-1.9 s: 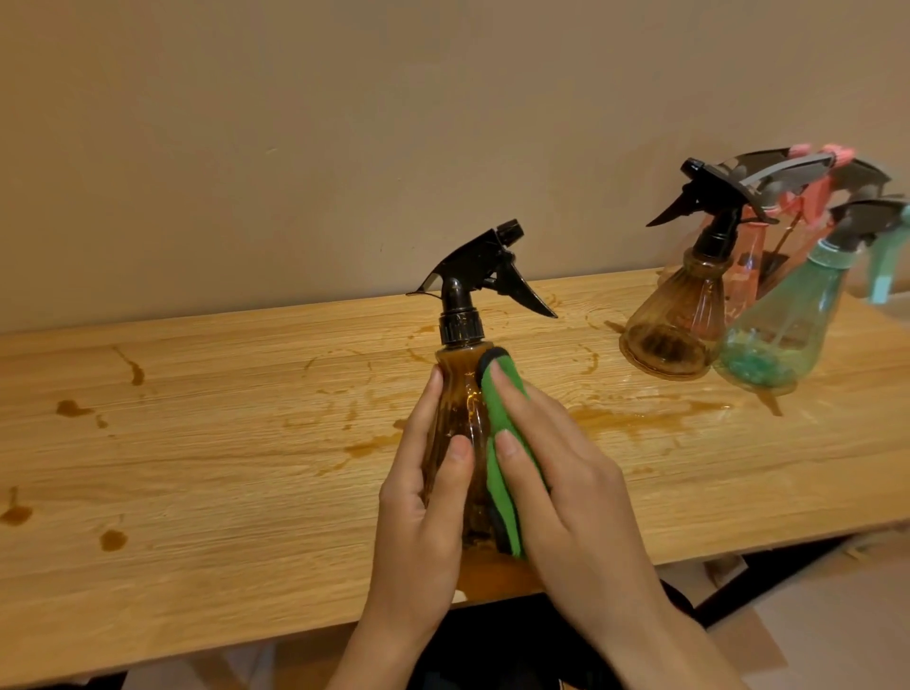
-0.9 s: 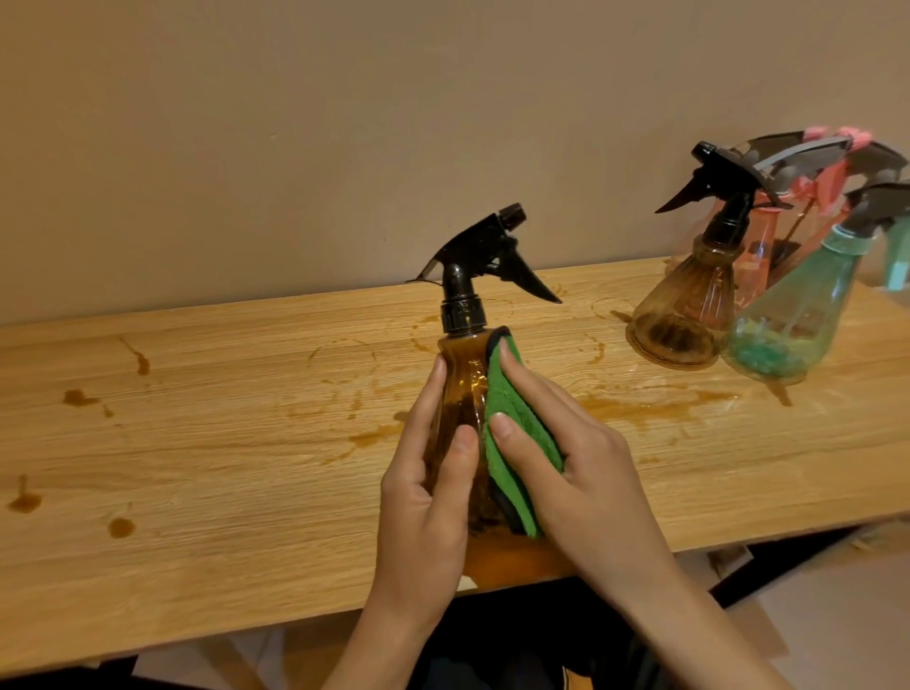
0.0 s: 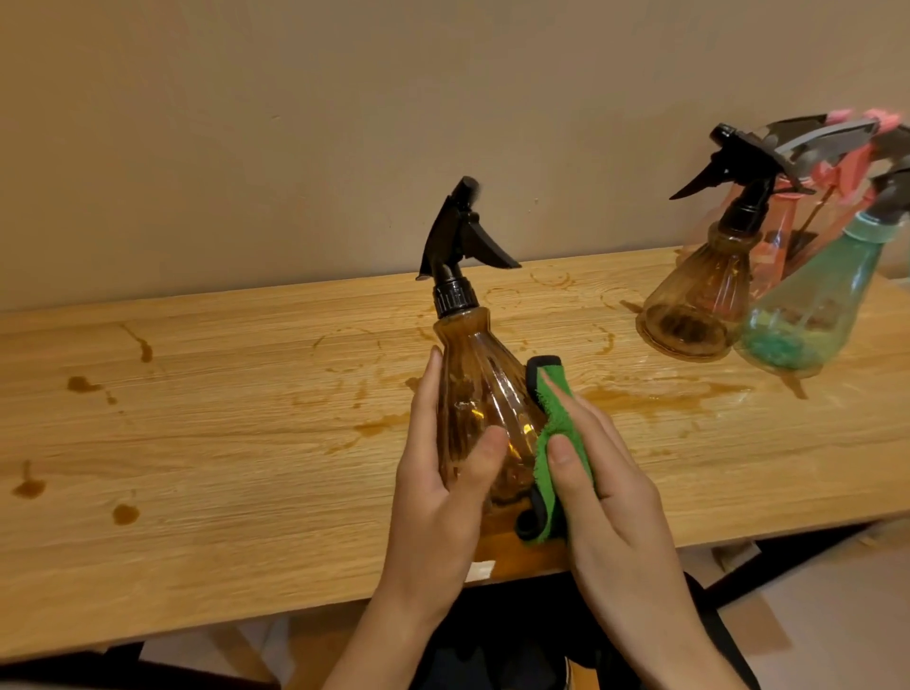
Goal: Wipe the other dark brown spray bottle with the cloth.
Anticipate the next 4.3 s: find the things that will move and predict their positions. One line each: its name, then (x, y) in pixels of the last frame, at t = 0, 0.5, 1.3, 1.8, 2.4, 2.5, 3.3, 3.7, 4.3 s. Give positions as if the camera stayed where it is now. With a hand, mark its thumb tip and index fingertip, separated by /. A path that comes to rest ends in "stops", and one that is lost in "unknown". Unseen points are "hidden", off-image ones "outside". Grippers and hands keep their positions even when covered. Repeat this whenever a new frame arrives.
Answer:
dark brown spray bottle: (478, 377) (495, 389) (464, 378) (465, 384) (450, 385) (464, 391) (460, 388) (473, 387) (464, 389)
green cloth with black trim: (550, 448) (545, 437) (521, 437) (531, 453) (521, 475) (522, 463) (518, 439) (525, 427) (522, 451)
left hand: (502, 428)/(450, 340) (521, 436)/(479, 353) (470, 422)/(448, 358) (510, 460)/(453, 364) (488, 454)/(434, 373) (505, 459)/(452, 370) (496, 456)/(445, 373) (506, 455)/(458, 370) (501, 461)/(457, 372)
right hand: (545, 435)/(532, 370) (534, 416)/(521, 344) (512, 415)/(498, 346) (530, 449)/(513, 372) (521, 493)/(499, 413) (521, 463)/(504, 384) (491, 446)/(493, 346) (512, 399)/(498, 335) (508, 446)/(498, 363)

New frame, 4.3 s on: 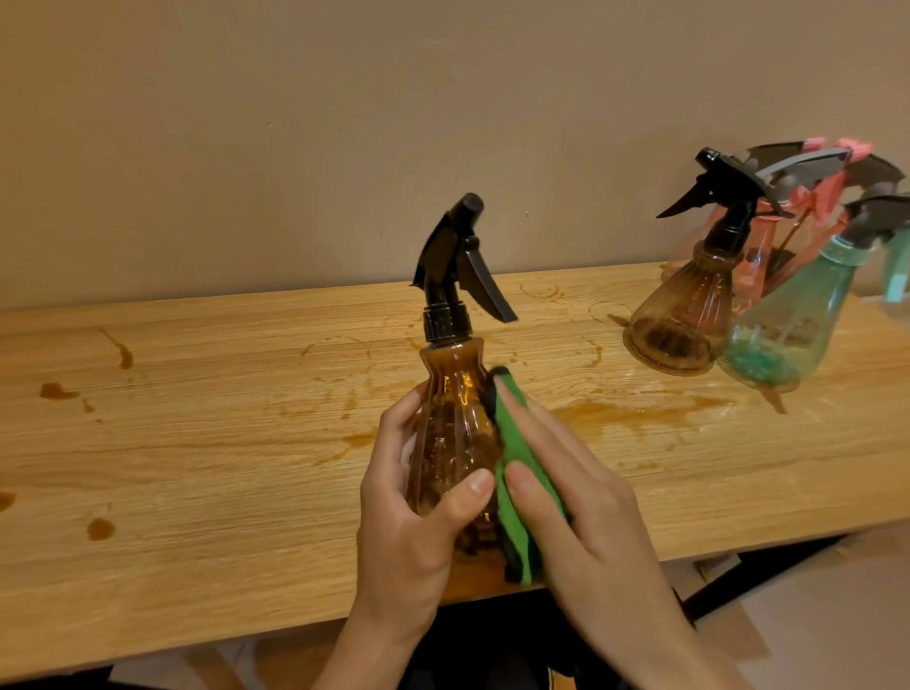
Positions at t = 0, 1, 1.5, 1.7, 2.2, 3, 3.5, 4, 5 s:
dark brown spray bottle: (456, 403) (453, 393) (452, 404) (458, 403) (436, 397) (460, 400) (457, 402) (473, 412) (430, 394)
green cloth with black trim: (515, 467) (536, 485) (516, 474) (521, 481) (503, 475) (513, 443) (509, 438) (531, 453) (527, 494)
left hand: (494, 476)/(449, 385) (536, 487)/(421, 352) (490, 465)/(429, 357) (497, 473)/(438, 359) (465, 454)/(407, 356) (496, 478)/(443, 361) (503, 472)/(437, 357) (497, 484)/(454, 362) (452, 454)/(402, 357)
right hand: (501, 461)/(491, 378) (536, 469)/(521, 393) (512, 462)/(493, 388) (516, 476)/(496, 397) (507, 482)/(477, 410) (503, 415)/(487, 345) (479, 418)/(480, 336) (514, 408)/(487, 353) (529, 490)/(510, 421)

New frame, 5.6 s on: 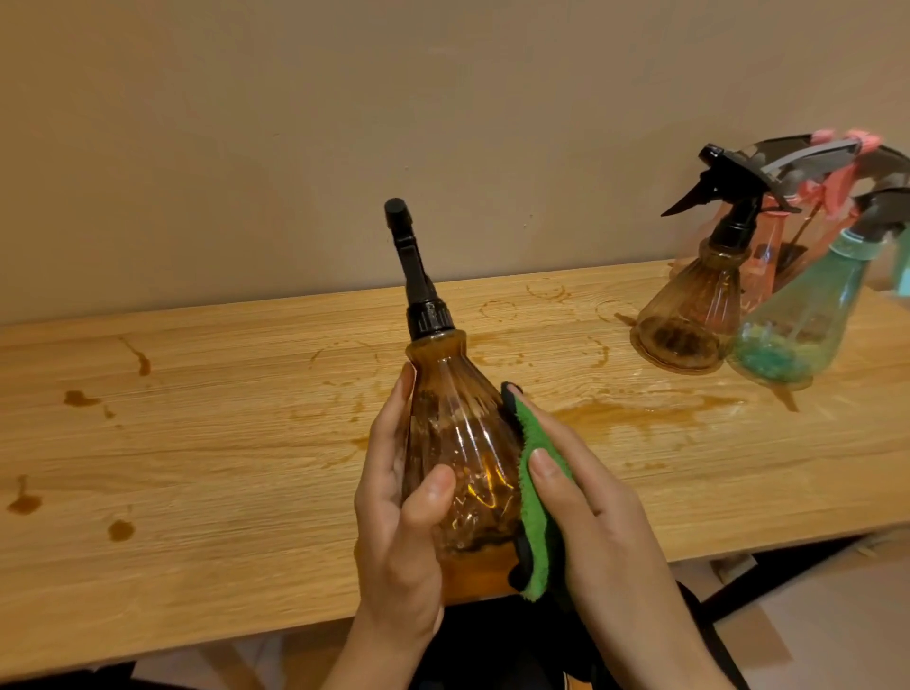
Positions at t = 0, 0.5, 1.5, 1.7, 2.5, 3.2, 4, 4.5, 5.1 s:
dark brown spray bottle: (451, 396) (469, 401) (462, 402) (469, 405) (460, 400) (483, 408) (470, 404) (495, 410) (476, 405)
green cloth with black trim: (533, 487) (528, 484) (537, 510) (521, 469) (524, 489) (549, 490) (551, 482) (549, 495) (527, 492)
left hand: (457, 472)/(425, 369) (497, 469)/(457, 369) (462, 448)/(428, 367) (483, 453)/(448, 368) (465, 449)/(440, 370) (485, 463)/(471, 374) (460, 464)/(447, 387) (491, 461)/(476, 383) (489, 453)/(467, 384)
right hand: (529, 458)/(504, 388) (531, 464)/(511, 386) (540, 519)/(521, 434) (516, 442)/(500, 367) (524, 497)/(500, 417) (549, 476)/(539, 392) (543, 469)/(522, 407) (544, 497)/(541, 413) (525, 510)/(509, 423)

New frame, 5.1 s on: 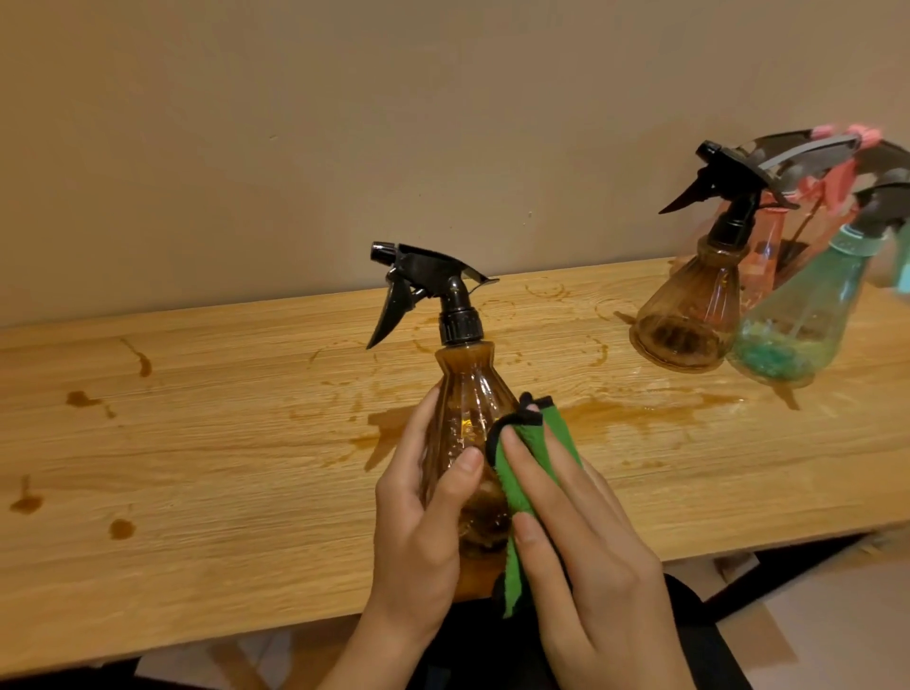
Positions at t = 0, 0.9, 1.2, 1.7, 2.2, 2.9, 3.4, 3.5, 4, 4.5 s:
dark brown spray bottle: (472, 404) (472, 413) (475, 409) (475, 406) (465, 406) (483, 409) (476, 407) (477, 406) (450, 397) (469, 397)
green cloth with black trim: (522, 491) (515, 465) (527, 497) (534, 503) (532, 494) (543, 509) (523, 479) (531, 504) (536, 488) (522, 491)
left hand: (484, 452)/(463, 383) (494, 455)/(464, 382) (492, 455)/(463, 381) (487, 451)/(459, 382) (486, 453)/(455, 385) (505, 455)/(469, 381) (494, 452)/(467, 379) (494, 452)/(467, 381) (461, 441)/(441, 379) (493, 457)/(454, 368)
right hand: (519, 509)/(504, 423) (501, 464)/(497, 373) (517, 507)/(505, 422) (528, 520)/(517, 434) (529, 503)/(514, 426) (535, 533)/(517, 450) (514, 502)/(494, 421) (519, 529)/(505, 445) (525, 447)/(511, 387) (515, 501)/(517, 406)

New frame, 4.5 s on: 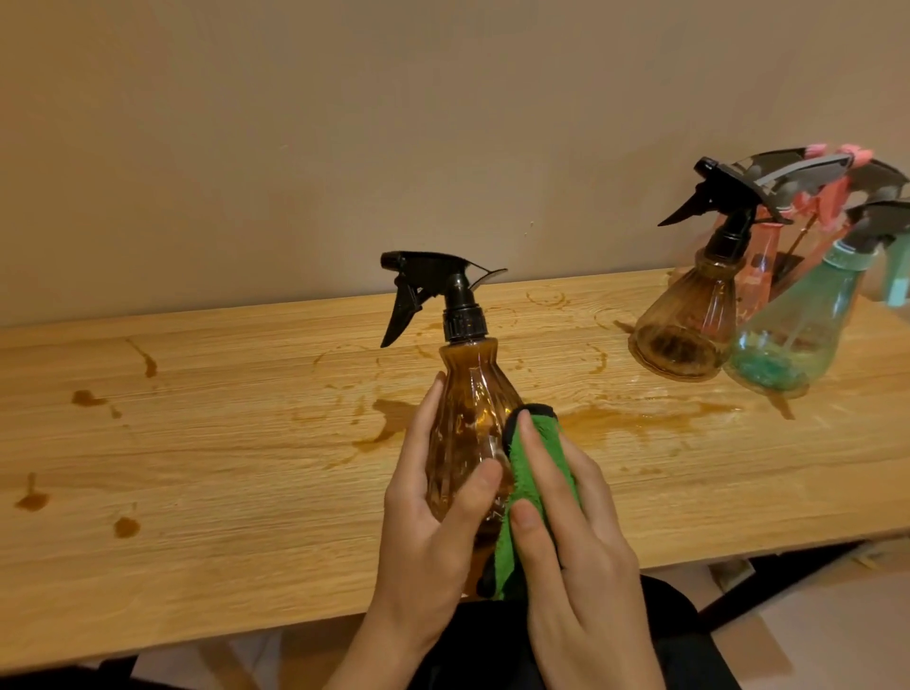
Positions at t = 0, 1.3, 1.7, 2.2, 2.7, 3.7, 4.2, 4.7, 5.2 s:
green cloth with black trim: (523, 492) (524, 495) (508, 449) (513, 462) (519, 491) (512, 466) (507, 451) (519, 478) (528, 496)
left hand: (495, 460)/(457, 372) (493, 458)/(459, 371) (493, 457)/(456, 371) (491, 454)/(451, 365) (469, 454)/(442, 366) (484, 451)/(457, 377) (488, 446)/(459, 375) (488, 452)/(462, 378) (496, 451)/(460, 376)
right hand: (516, 503)/(518, 410) (523, 498)/(520, 414) (506, 430)/(491, 353) (508, 441)/(505, 370) (507, 458)/(516, 389) (509, 449)/(499, 375) (504, 424)/(496, 352) (515, 467)/(508, 387) (511, 496)/(532, 399)

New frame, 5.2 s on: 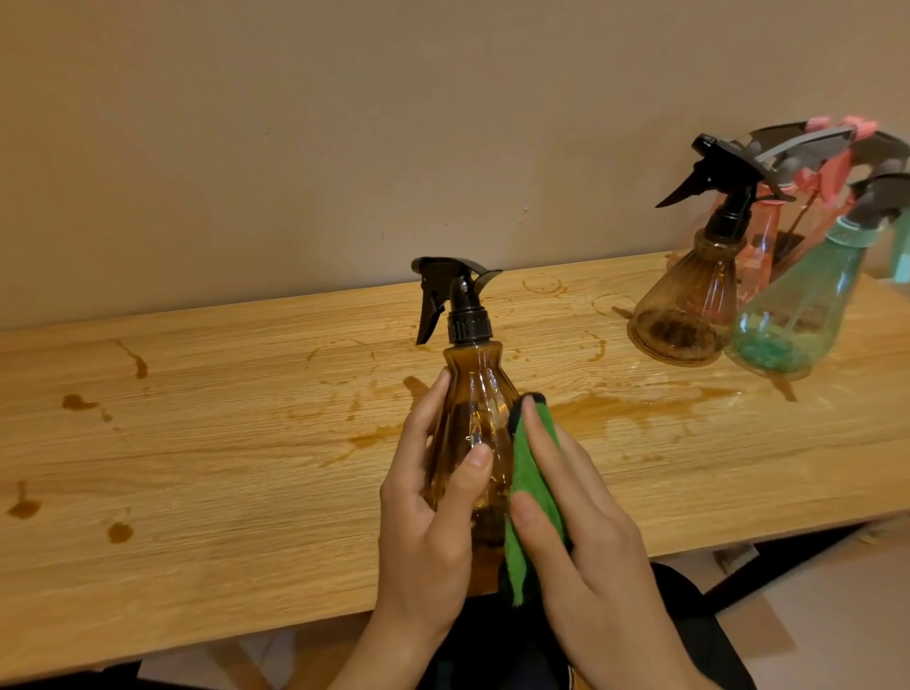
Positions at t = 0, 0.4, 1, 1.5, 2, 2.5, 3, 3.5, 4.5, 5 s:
dark brown spray bottle: (475, 405) (470, 403) (475, 403) (470, 405) (465, 401) (472, 412) (479, 408) (467, 408) (460, 405) (456, 407)
green cloth with black trim: (528, 489) (518, 485) (531, 488) (513, 463) (531, 485) (526, 482) (523, 455) (519, 468) (521, 489) (516, 482)
left hand: (493, 444)/(455, 368) (476, 446)/(451, 372) (476, 444)/(454, 371) (474, 448)/(455, 376) (486, 452)/(448, 375) (510, 469)/(466, 383) (510, 455)/(471, 373) (497, 448)/(461, 375) (477, 445)/(454, 381) (483, 453)/(455, 384)
right hand: (510, 491)/(529, 390) (492, 507)/(490, 410) (523, 502)/(520, 414) (506, 487)/(488, 410) (519, 479)/(514, 388) (531, 466)/(524, 383) (513, 431)/(508, 351) (513, 441)/(503, 367) (515, 506)/(505, 419) (514, 490)/(499, 405)

